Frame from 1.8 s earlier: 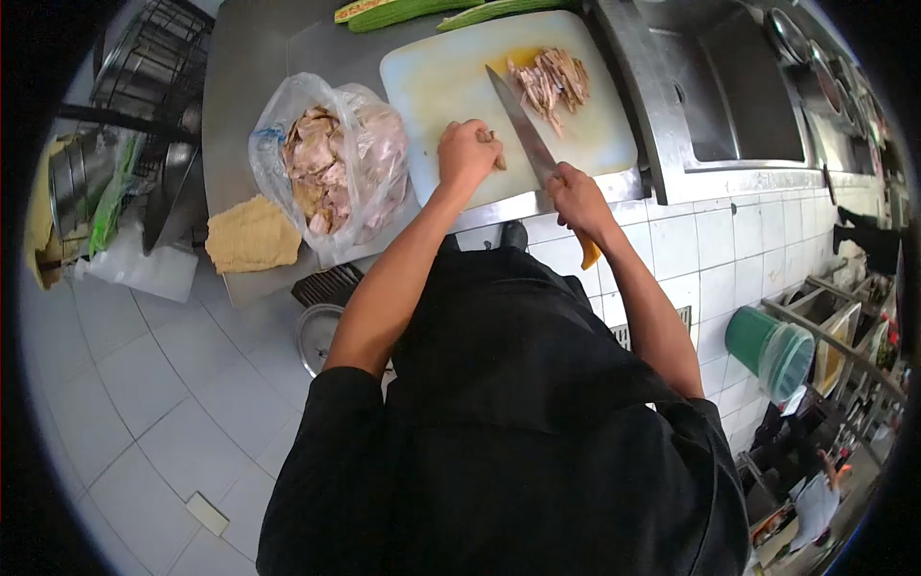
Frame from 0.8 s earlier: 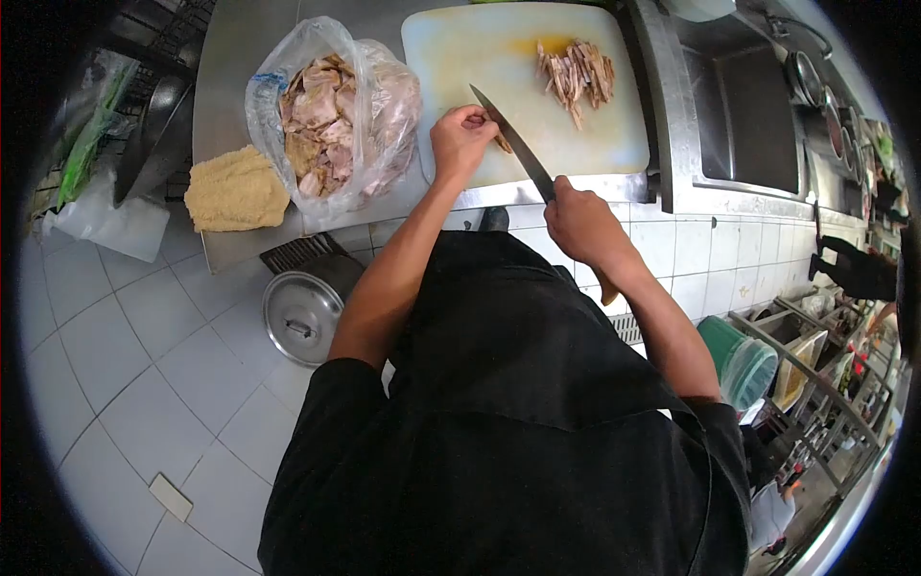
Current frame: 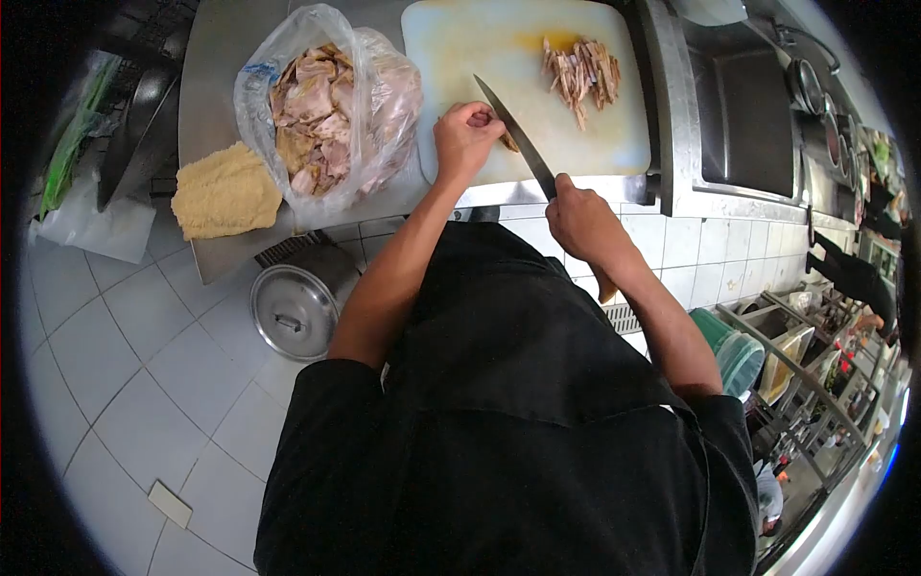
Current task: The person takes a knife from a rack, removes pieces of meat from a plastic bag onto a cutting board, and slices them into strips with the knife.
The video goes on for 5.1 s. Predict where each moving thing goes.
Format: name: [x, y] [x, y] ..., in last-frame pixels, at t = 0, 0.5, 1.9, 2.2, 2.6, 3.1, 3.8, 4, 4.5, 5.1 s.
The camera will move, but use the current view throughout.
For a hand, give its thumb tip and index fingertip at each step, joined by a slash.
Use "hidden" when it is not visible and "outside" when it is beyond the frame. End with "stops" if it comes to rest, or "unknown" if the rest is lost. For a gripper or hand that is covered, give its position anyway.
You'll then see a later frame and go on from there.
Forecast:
kitchen knife with orange handle: [537, 167] [529, 154] [526, 153] [561, 210] [590, 218] [562, 157] [537, 128] [529, 95] [541, 141] [536, 131]
small piece of cooked meat: [502, 134] [501, 133] [505, 124] [508, 123] [507, 122] [522, 137] stops
left hand: [498, 122]/[489, 113] [497, 122]/[488, 113] [494, 128]/[482, 118] [492, 125]/[481, 117] [480, 119]/[472, 103] [519, 136]/[521, 121] [520, 136]/[523, 128] [517, 134]/[520, 126] stops
right hand: [558, 204]/[565, 200] [545, 189]/[556, 185] [544, 183]/[549, 174] [582, 244]/[587, 239] [604, 250]/[611, 245] [570, 188]/[579, 183] [541, 156]/[553, 150] [530, 118]/[543, 115] [547, 174]/[558, 170] [542, 162]/[554, 156]

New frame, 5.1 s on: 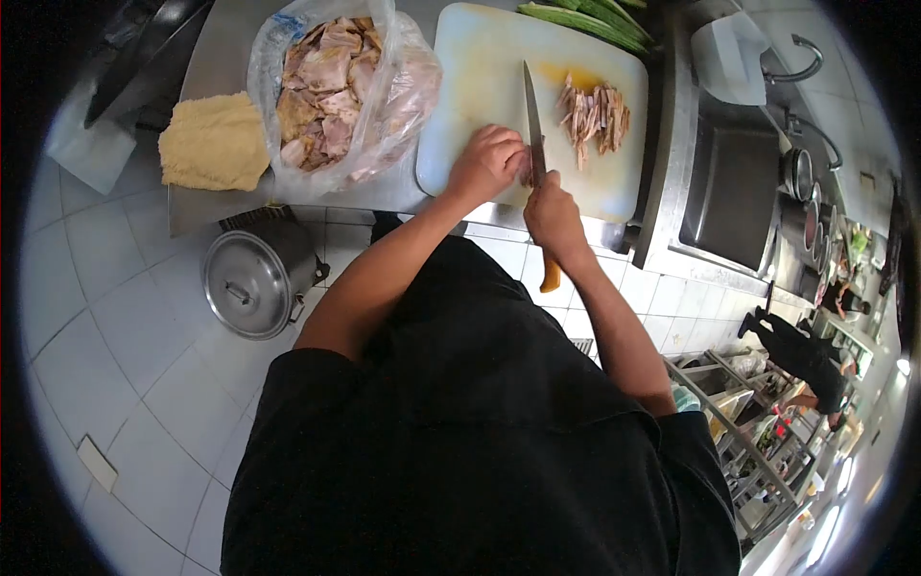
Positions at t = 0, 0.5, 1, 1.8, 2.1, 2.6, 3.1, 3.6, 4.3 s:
kitchen knife with orange handle: [538, 161] [542, 119] [531, 147] [529, 142] [535, 146] [529, 133] [525, 150] [520, 122] [517, 113]
small piece of cooked meat: [524, 163] [525, 164] [523, 165] [520, 160] [521, 157] [520, 157] [508, 153] stops
left hand: [520, 154]/[520, 149] [516, 152]/[520, 144] [518, 156]/[520, 149] [516, 152]/[517, 149] [513, 145]/[515, 141] [516, 149]/[518, 142] [502, 149]/[502, 139] [501, 146]/[502, 140] [498, 143]/[501, 137]
right hand: [537, 193]/[548, 189] [535, 140]/[547, 140] [527, 175]/[540, 174] [525, 174]/[536, 169] [535, 166]/[545, 170] [521, 160]/[535, 154] [525, 170]/[535, 169] [511, 149]/[525, 148] [513, 139]/[524, 134]

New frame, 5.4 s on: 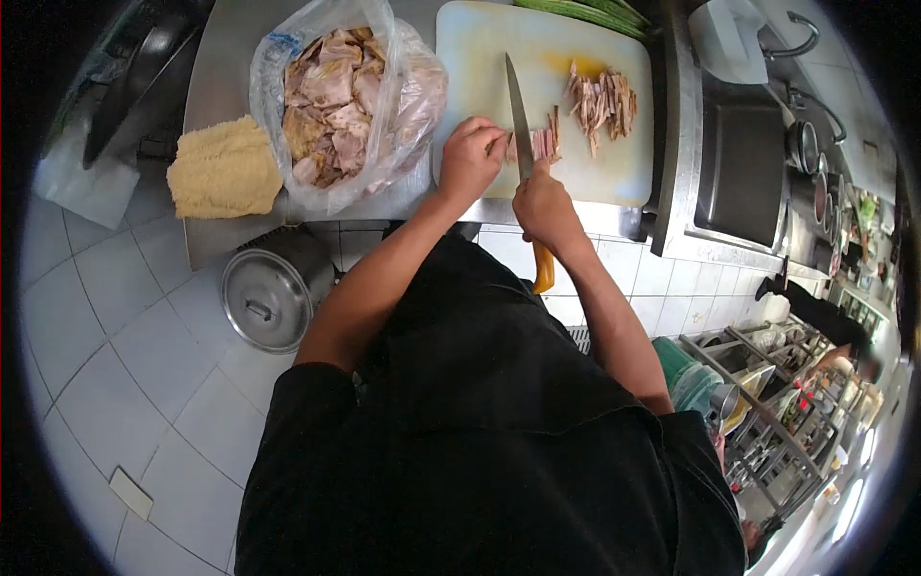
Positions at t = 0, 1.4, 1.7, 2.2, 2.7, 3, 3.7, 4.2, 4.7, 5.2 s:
kitchen knife with orange handle: [525, 157] [591, 142] [564, 151] [566, 155] [565, 150] [568, 156] [554, 155] [543, 124] [547, 153] [548, 133]
meat piece with browned skin: hidden hidden [310, 125] [288, 121] [532, 116] [513, 155] [530, 154] stops
left hand: [502, 139]/[501, 133] [412, 166]/[408, 149] [317, 139]/[291, 107] [291, 137]/[271, 111] [521, 127]/[519, 97] [492, 145]/[507, 119] [523, 154]/[517, 135] stops
right hand: [525, 189]/[534, 183] [592, 162]/[598, 150] [567, 173]/[575, 168] [566, 174]/[572, 172] [566, 179]/[574, 172] [565, 181]/[577, 176] [554, 181]/[565, 179] [540, 150]/[553, 150] [546, 183]/[558, 180] [546, 159]/[558, 159]

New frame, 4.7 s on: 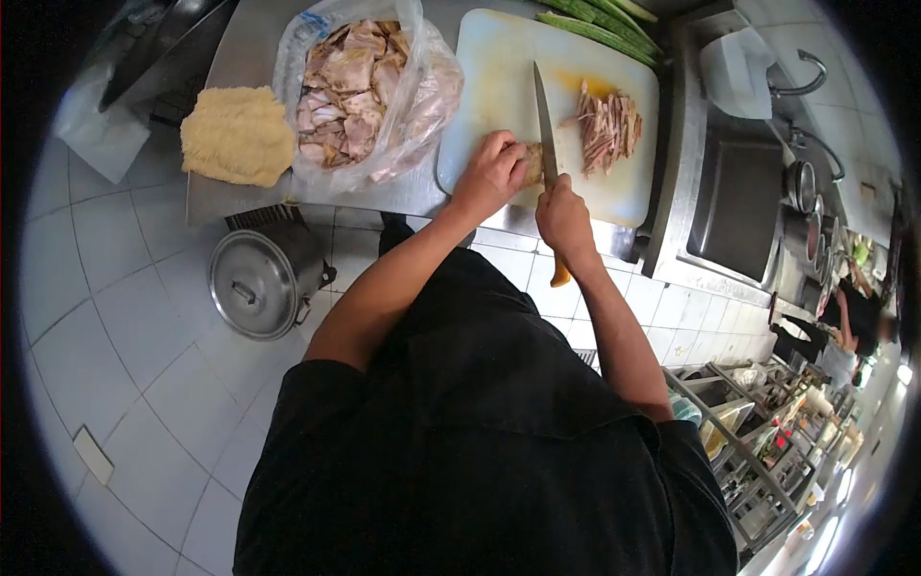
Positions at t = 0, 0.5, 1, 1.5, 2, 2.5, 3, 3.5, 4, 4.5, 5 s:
kitchen knife with orange handle: [550, 164] [552, 145] [546, 111] [543, 160] [548, 153] [543, 111] [535, 169] [541, 156] [528, 148] [538, 171] [529, 172]
right hand: [545, 193]/[557, 192] [548, 170]/[559, 172] [539, 134]/[550, 131] [540, 186]/[551, 186] [544, 178]/[555, 179] [535, 131]/[549, 129] [530, 200]/[543, 198] [541, 175]/[549, 183] [522, 184]/[536, 179] [539, 194]/[548, 201] [526, 204]/[537, 204]

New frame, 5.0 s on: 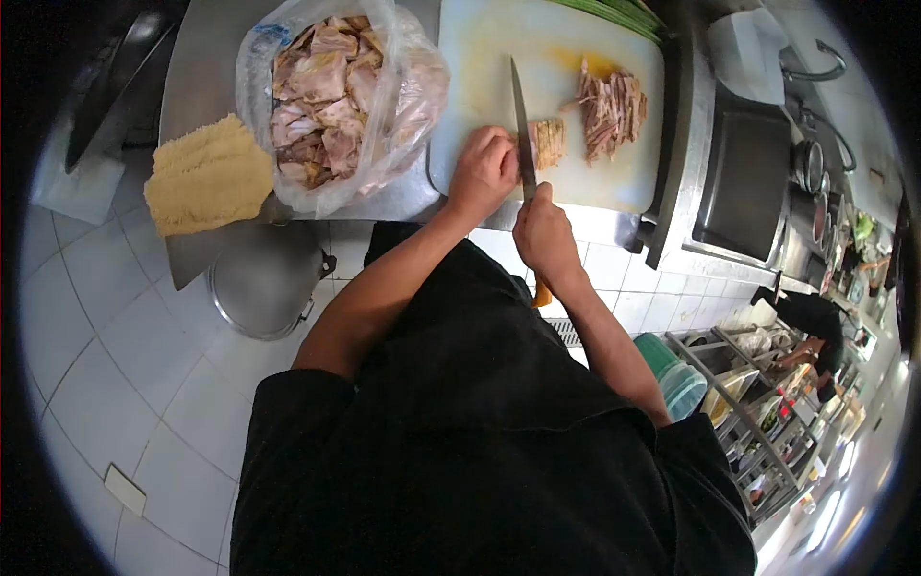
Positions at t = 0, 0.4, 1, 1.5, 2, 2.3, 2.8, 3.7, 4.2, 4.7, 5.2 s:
kitchen knife with orange handle: [528, 170] [535, 120] [532, 178] [523, 158] [540, 138] [529, 173] [525, 175] [524, 160] [537, 161] [567, 182] [573, 229]
meat piece with browned skin: [537, 145] [526, 145] [537, 146] [539, 135] [535, 142] [541, 139] [541, 139] [538, 130] [541, 136] [546, 133] [559, 140]
small pale meat scrap: hidden hidden hidden hidden hidden hidden hidden hidden hidden [523, 155] [503, 137]
left hand: [511, 151]/[509, 149] [513, 151]/[510, 146] [507, 150]/[502, 149] [510, 152]/[508, 148] [508, 151]/[504, 148] [499, 155]/[496, 150] [500, 151]/[499, 147] [512, 158]/[511, 151] [509, 155]/[509, 148] [527, 170]/[521, 139] [499, 142]/[484, 116]
right hand: [526, 206]/[538, 204] [536, 144]/[544, 150] [529, 213]/[542, 212] [517, 198]/[531, 194] [540, 165]/[549, 169] [525, 205]/[537, 206] [520, 207]/[532, 206] [519, 195]/[531, 194] [537, 189]/[546, 191] [566, 214]/[574, 218] [576, 262]/[583, 262]

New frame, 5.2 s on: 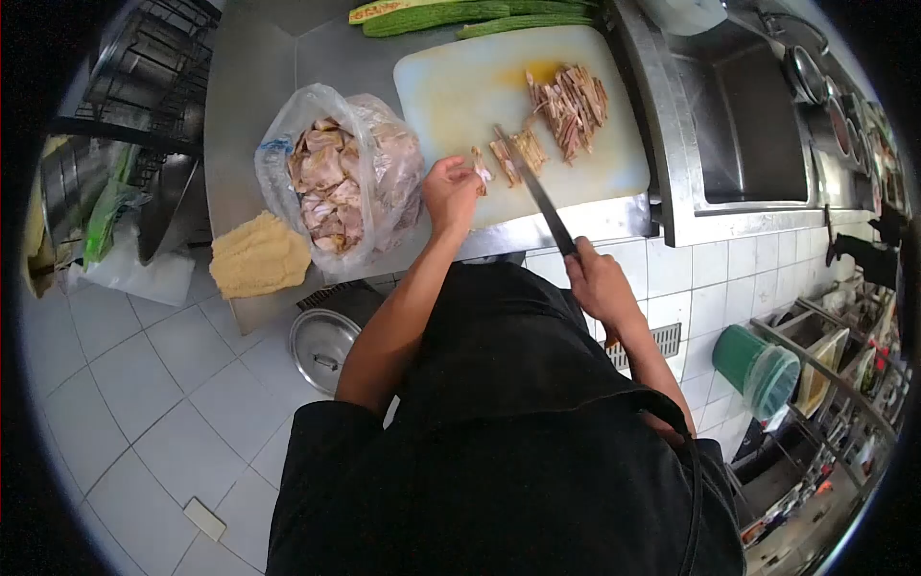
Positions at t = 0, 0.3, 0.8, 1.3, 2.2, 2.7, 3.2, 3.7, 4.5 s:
kitchen knife with orange handle: [558, 230] [544, 225] [558, 188] [557, 192] [560, 197] stops
clear plastic bag of meat: [338, 180] [338, 180] [338, 180] [338, 180] [347, 171] [353, 167] [347, 173] [353, 189] [352, 184]
small pale meat scrap: [481, 171] [467, 170] [456, 95] hidden hidden hidden hidden hidden hidden
left hand: [477, 176]/[460, 159] [460, 176]/[444, 159] [459, 102]/[446, 91] [356, 159]/[341, 147] [335, 255]/[323, 251] [350, 235]/[329, 228] [357, 242]/[314, 226] [381, 262]/[376, 262] [362, 258]/[346, 249]
right hand: [570, 260]/[580, 259] [554, 249]/[562, 243] [569, 214]/[577, 211] [564, 215]/[571, 215] [565, 220]/[573, 218] stops

